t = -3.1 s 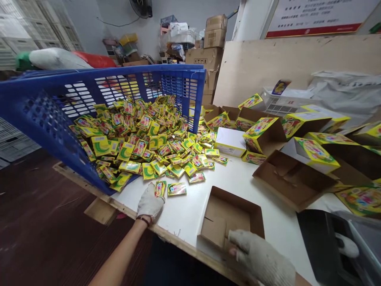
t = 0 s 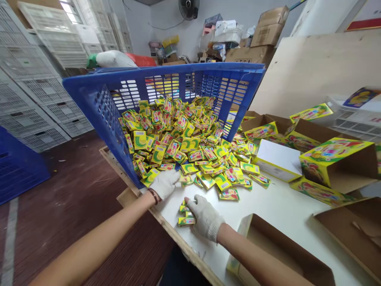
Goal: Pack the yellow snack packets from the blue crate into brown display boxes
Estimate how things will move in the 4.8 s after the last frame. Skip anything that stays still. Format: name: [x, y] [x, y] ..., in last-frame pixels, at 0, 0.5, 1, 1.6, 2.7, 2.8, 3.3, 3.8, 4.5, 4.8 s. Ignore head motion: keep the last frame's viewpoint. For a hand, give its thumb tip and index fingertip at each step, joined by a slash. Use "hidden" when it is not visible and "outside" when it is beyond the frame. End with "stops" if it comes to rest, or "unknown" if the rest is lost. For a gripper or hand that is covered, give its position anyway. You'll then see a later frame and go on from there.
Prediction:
stack of yellow snack packets: [187, 213] [191, 215] [199, 198] [315, 257] outside outside [290, 282] [272, 266] [274, 274] [272, 274]
left hand: [178, 177]/[177, 175] [196, 211]/[194, 191] unknown
right hand: [194, 226]/[185, 198] [192, 226]/[186, 195] [199, 219]/[199, 181] [305, 274]/[257, 206] outside/[267, 278] [284, 277]/[275, 264] [264, 243]/[255, 237] [255, 237]/[247, 232] [255, 262]/[253, 238] [254, 259]/[261, 238]

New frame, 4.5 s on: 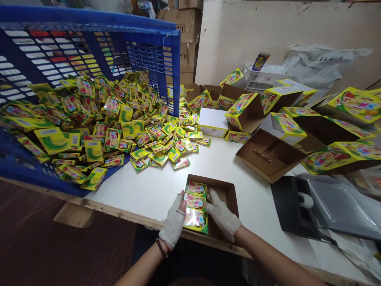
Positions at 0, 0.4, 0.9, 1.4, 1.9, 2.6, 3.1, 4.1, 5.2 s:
yellow snack packet: [181, 164] [182, 164] [184, 166] [195, 195] hidden hidden hidden hidden hidden
yellow snack packet: hidden hidden hidden [158, 162] [193, 179] [193, 187] hidden hidden hidden
yellow snack packet: hidden hidden hidden hidden hidden [155, 159] [156, 158] [220, 227] [219, 227]
left hand: [187, 199]/[186, 190] [181, 170]/[179, 164] [176, 168]/[177, 166] [160, 162]/[164, 160] [183, 176]/[181, 172] [207, 225]/[200, 214] [161, 162]/[154, 157] [204, 230]/[199, 224] [170, 166]/[165, 161]
right hand: [200, 205]/[200, 189] [198, 203]/[205, 186] [196, 178]/[191, 178] [197, 196]/[194, 196] [204, 179]/[203, 178] [202, 191]/[198, 189] [203, 191]/[198, 191] [214, 220]/[215, 216] [227, 200]/[221, 200]

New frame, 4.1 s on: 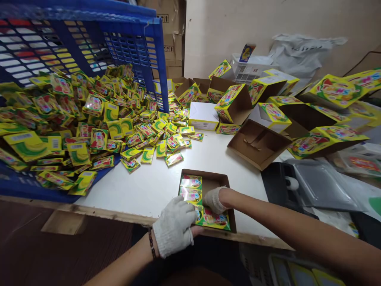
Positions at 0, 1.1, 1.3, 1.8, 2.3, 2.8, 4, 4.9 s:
yellow snack packet: hidden [213, 193] [213, 198] [209, 200] [214, 200] hidden hidden hidden
yellow snack packet: [148, 155] [148, 155] [148, 155] [149, 157] [207, 184] [214, 204] hidden hidden
left hand: [199, 222]/[194, 217] [162, 163]/[157, 159] [150, 160]/[140, 156] [154, 162]/[146, 159] [192, 175]/[196, 178] [207, 204]/[202, 209] [201, 210]/[199, 214] [198, 206]/[198, 207]
right hand: [210, 211]/[210, 208] [220, 191]/[215, 192] [219, 197]/[215, 196] [209, 196]/[207, 192] [206, 177]/[202, 173] [216, 206]/[212, 197] [213, 184]/[210, 183] [213, 191]/[206, 184]

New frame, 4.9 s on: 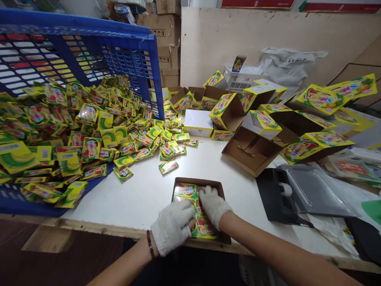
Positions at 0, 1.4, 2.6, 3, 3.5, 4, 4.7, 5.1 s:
yellow snack packet: [168, 167] [210, 202] hidden hidden hidden hidden hidden hidden
yellow snack packet: [123, 173] [123, 173] [203, 202] [200, 185] [205, 201] hidden hidden hidden
yellow snack packet: hidden hidden [133, 176] [133, 176] [141, 175] [197, 188] [205, 191] hidden
left hand: [193, 216]/[193, 217] [159, 176]/[149, 168] [191, 208]/[195, 188] [192, 199]/[185, 178] [145, 178]/[140, 174] [192, 186]/[197, 179] [172, 166]/[172, 163] [169, 160]/[168, 152]
right hand: [208, 199]/[201, 192] [213, 202]/[207, 200] [201, 185]/[199, 175] [206, 183]/[202, 181] [212, 211]/[204, 203] [200, 176]/[197, 160] [212, 192]/[209, 190] [207, 204]/[204, 193]

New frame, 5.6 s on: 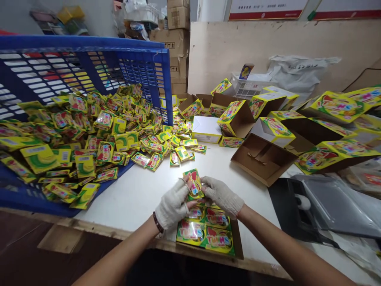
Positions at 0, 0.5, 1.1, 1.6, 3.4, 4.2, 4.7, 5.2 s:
yellow snack packet: [193, 184] [191, 210] stops
yellow snack packet: [155, 161] [157, 161] [193, 190] [191, 192] stops
yellow snack packet: hidden hidden hidden hidden [179, 164] [216, 212] [220, 214] [220, 214]
yellow snack packet: hidden hidden hidden hidden hidden [200, 179] [197, 169] [217, 189]
left hand: [189, 194]/[191, 179] [159, 168]/[155, 161] [164, 174]/[166, 162] [142, 162]/[144, 159] [180, 168]/[170, 161] [195, 176]/[194, 172] [195, 171]/[192, 166] [205, 180]/[206, 175]
right hand: [199, 186]/[194, 184] [198, 205]/[197, 209] [205, 187]/[201, 186] [201, 193]/[198, 194] unknown

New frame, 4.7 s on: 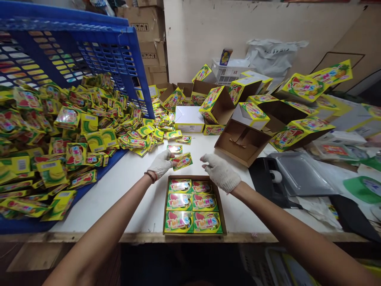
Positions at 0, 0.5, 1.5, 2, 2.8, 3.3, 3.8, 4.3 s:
yellow snack packet: [182, 161] [201, 178] [203, 187] hidden hidden hidden hidden hidden
yellow snack packet: [174, 149] [174, 149] [174, 151] [175, 184] [178, 223] stops
yellow snack packet: hidden hidden hidden hidden [136, 141] [171, 172] [177, 201] [178, 201]
yellow snack packet: hidden hidden hidden hidden hidden hidden [150, 143] [159, 159]
left hand: [179, 164]/[176, 159] [188, 171]/[189, 166] [174, 156]/[171, 152] [176, 192]/[174, 178] [137, 147]/[138, 140] [173, 179]/[169, 165] [156, 146]/[151, 139] [154, 164]/[151, 159]
right hand: [203, 165]/[199, 161] [209, 175]/[205, 175] [198, 221]/[195, 191] [203, 196]/[197, 187] [190, 219]/[188, 220] [176, 170]/[175, 169] [185, 193]/[175, 195] [176, 176]/[175, 171]

